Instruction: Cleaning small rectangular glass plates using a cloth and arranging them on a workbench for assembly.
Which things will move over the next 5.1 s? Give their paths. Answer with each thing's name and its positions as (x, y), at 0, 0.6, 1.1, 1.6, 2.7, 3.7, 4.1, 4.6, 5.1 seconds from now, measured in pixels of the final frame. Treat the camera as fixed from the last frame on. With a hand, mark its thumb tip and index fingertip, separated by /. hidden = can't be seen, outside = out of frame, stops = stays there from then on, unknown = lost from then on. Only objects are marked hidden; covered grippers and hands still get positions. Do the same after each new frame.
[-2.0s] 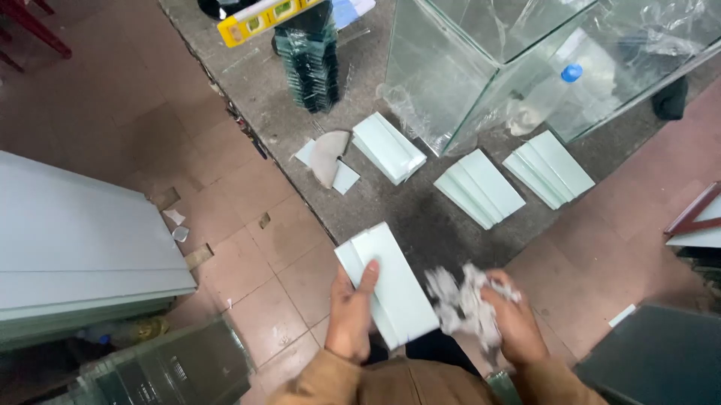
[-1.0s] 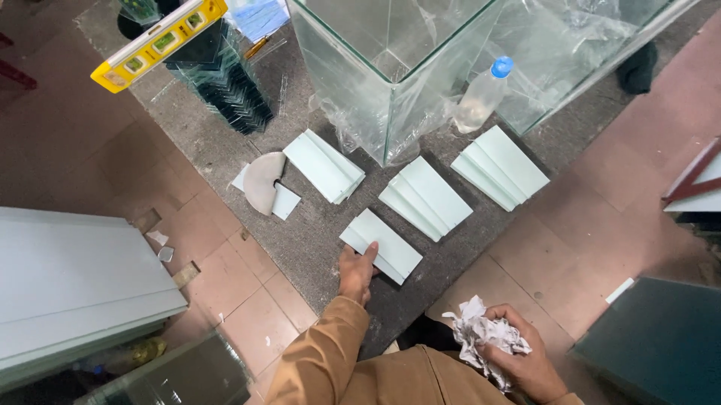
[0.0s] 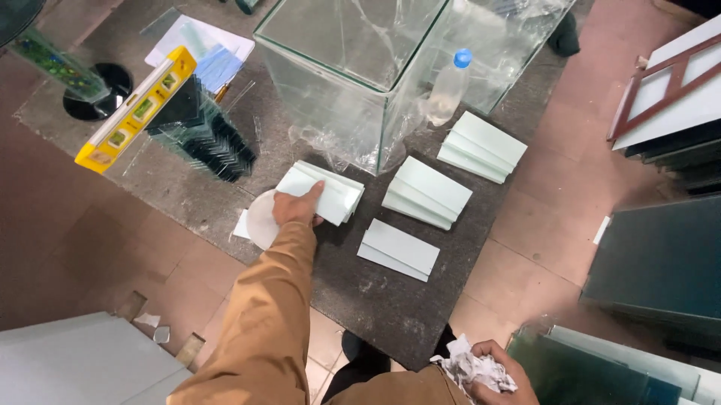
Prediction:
crumpled white cloth: (473, 369) (448, 317) (436, 304) (367, 358) (357, 308) (354, 329) (362, 374) (360, 393) (350, 375)
bunch of small glass plates: (320, 192) (335, 252) (366, 308) (341, 318) (338, 320) (342, 373) (332, 381) (318, 387) (326, 393)
left hand: (324, 180)/(294, 197) (324, 258)/(302, 246) (368, 325)/(356, 303) (344, 336)/(342, 323) (342, 326)/(339, 321) (325, 343)/(336, 342) (320, 350)/(332, 347) (300, 356)/(313, 357) (304, 362)/(319, 354)
right hand: (467, 379)/(474, 362) (452, 331)/(446, 307) (427, 303)/(423, 280) (369, 376)/(358, 336) (349, 316)/(342, 278) (333, 309)/(336, 293) (346, 363)/(353, 350) (341, 375)/(348, 372) (322, 362)/(332, 350)

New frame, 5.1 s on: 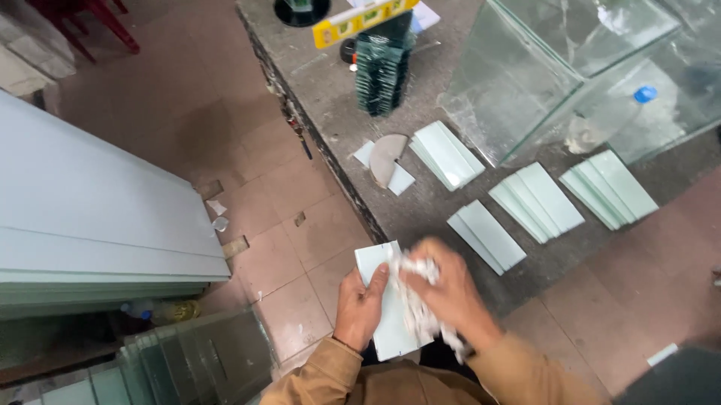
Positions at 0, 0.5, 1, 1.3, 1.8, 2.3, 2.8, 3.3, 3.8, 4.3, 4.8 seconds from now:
crumpled white cloth: (419, 295) (433, 353) (436, 349) (440, 334) (468, 315) (441, 279) (419, 320) (421, 295) (466, 321) (465, 364) (487, 362)
bunch of small glass plates: (390, 299) (354, 251) (380, 235) (408, 259) (401, 288) (403, 298) (386, 291) (383, 296) (362, 279) (405, 274) (439, 286)
left hand: (384, 266)/(393, 270) (332, 227)/(337, 221) (355, 232)/(356, 216) (391, 269)/(382, 253) (403, 280)/(403, 274) (398, 285)/(407, 277) (382, 278)/(389, 270) (381, 284)/(386, 275) (358, 274)/(358, 262) (398, 277)/(406, 264) (426, 293)/(433, 284)
right hand: (402, 272)/(412, 269) (419, 338)/(432, 335) (427, 317)/(415, 294) (443, 276)/(452, 271) (452, 263)/(442, 259) (436, 251)/(445, 259) (416, 297)/(429, 306) (421, 269)/(427, 278) (466, 296)/(461, 292) (458, 316)/(448, 315) (478, 315)/(475, 326)

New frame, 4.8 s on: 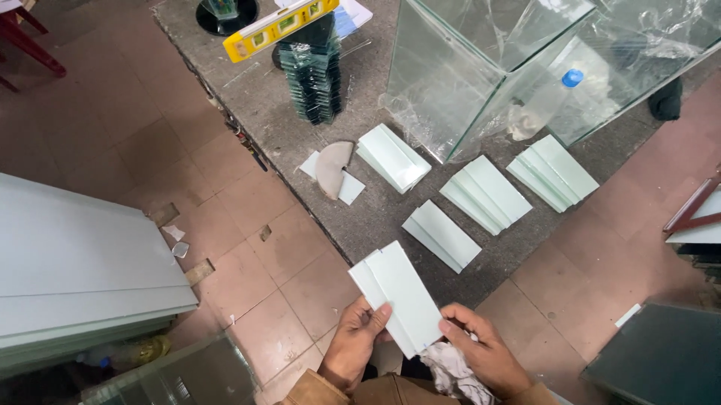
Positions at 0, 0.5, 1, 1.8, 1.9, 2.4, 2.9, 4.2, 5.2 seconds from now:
crumpled white cloth: (453, 370) (505, 310) (494, 285) (487, 295) (481, 298) (477, 294) (497, 319) (479, 309) (481, 315)
bunch of small glass plates: (397, 299) (455, 253) (446, 237) stops
left hand: (387, 306)/(395, 295) (417, 251)/(414, 239) (411, 241)/(407, 226) (414, 237)/(402, 226) (417, 236)/(403, 225) (416, 235)/(402, 225) (424, 239)/(406, 216) (420, 241)/(404, 222) (424, 247)/(398, 222)
right hand: (440, 322)/(439, 333) (493, 267)/(491, 277) (483, 251)/(477, 249) (468, 279)/(484, 237) (464, 287)/(481, 239) (460, 287)/(476, 248) (481, 287)/(477, 282) (472, 275)/(487, 245) (470, 281)/(481, 250)

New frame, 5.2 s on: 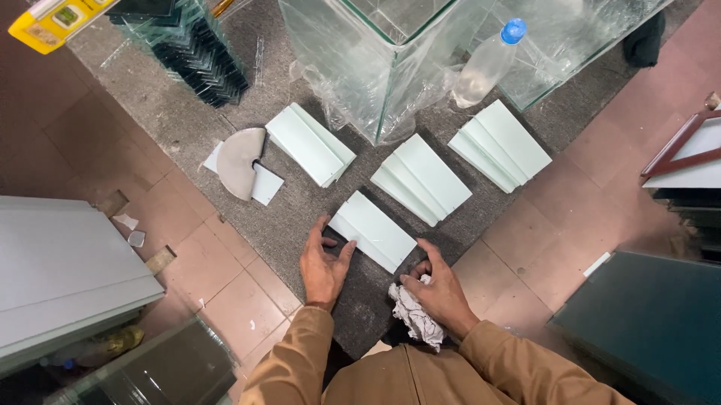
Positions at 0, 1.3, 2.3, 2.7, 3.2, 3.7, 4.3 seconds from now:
crumpled white cloth: (415, 315) (448, 335) (311, 378) outside (276, 370) (281, 368) (326, 393)
bunch of small glass plates: (310, 144) (300, 147) (272, 336) (261, 371) (255, 369) (253, 367) (258, 373)
left hand: (354, 244)/(324, 217) (298, 143)/(289, 143) (257, 333)/(260, 300) (250, 359)/(264, 333) (242, 362)/(257, 339) (240, 360)/(252, 334) (238, 365)/(261, 329)
right hand: (403, 280)/(419, 240) (439, 345)/(440, 327) (296, 391)/(308, 347) (245, 404)/(259, 403) (267, 354)/(275, 351) (271, 350)/(279, 355) (292, 359)/(296, 340)

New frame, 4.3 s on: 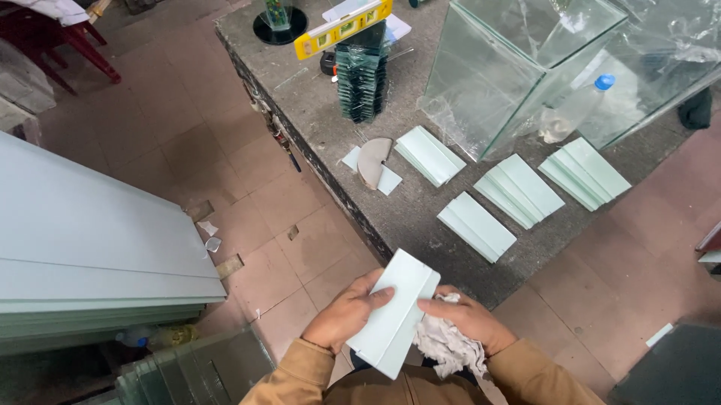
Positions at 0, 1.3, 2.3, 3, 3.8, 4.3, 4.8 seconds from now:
crumpled white cloth: (448, 341) (416, 359) (400, 280) (400, 281) (433, 272) (415, 260) (399, 297)
bunch of small glass plates: (393, 313) (323, 255) (365, 304) (372, 310) (360, 287) (372, 291) (374, 298)
left hand: (394, 289)/(400, 274) (318, 256)/(308, 244) (365, 274)/(377, 275) (354, 269)/(374, 265) (328, 253)/(346, 253) (340, 246)/(357, 260) (351, 256)/(379, 254)
right hand: (422, 304)/(417, 298) (412, 378)/(399, 339) (393, 282)/(388, 268) (386, 277)/(394, 267) (424, 271)/(428, 251) (402, 258)/(408, 244) (389, 298)/(389, 289)

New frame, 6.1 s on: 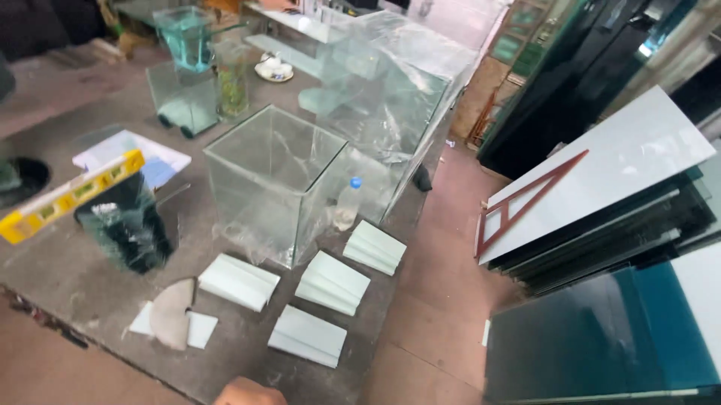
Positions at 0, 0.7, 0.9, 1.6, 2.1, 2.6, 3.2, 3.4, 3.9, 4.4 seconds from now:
crumpled white cloth: hidden (290, 401) (290, 386) (303, 395) outside outside (316, 386) outside (401, 384) (430, 359)
bunch of small glass plates: hidden outside outside outside outside outside outside outside (260, 403) (368, 336)

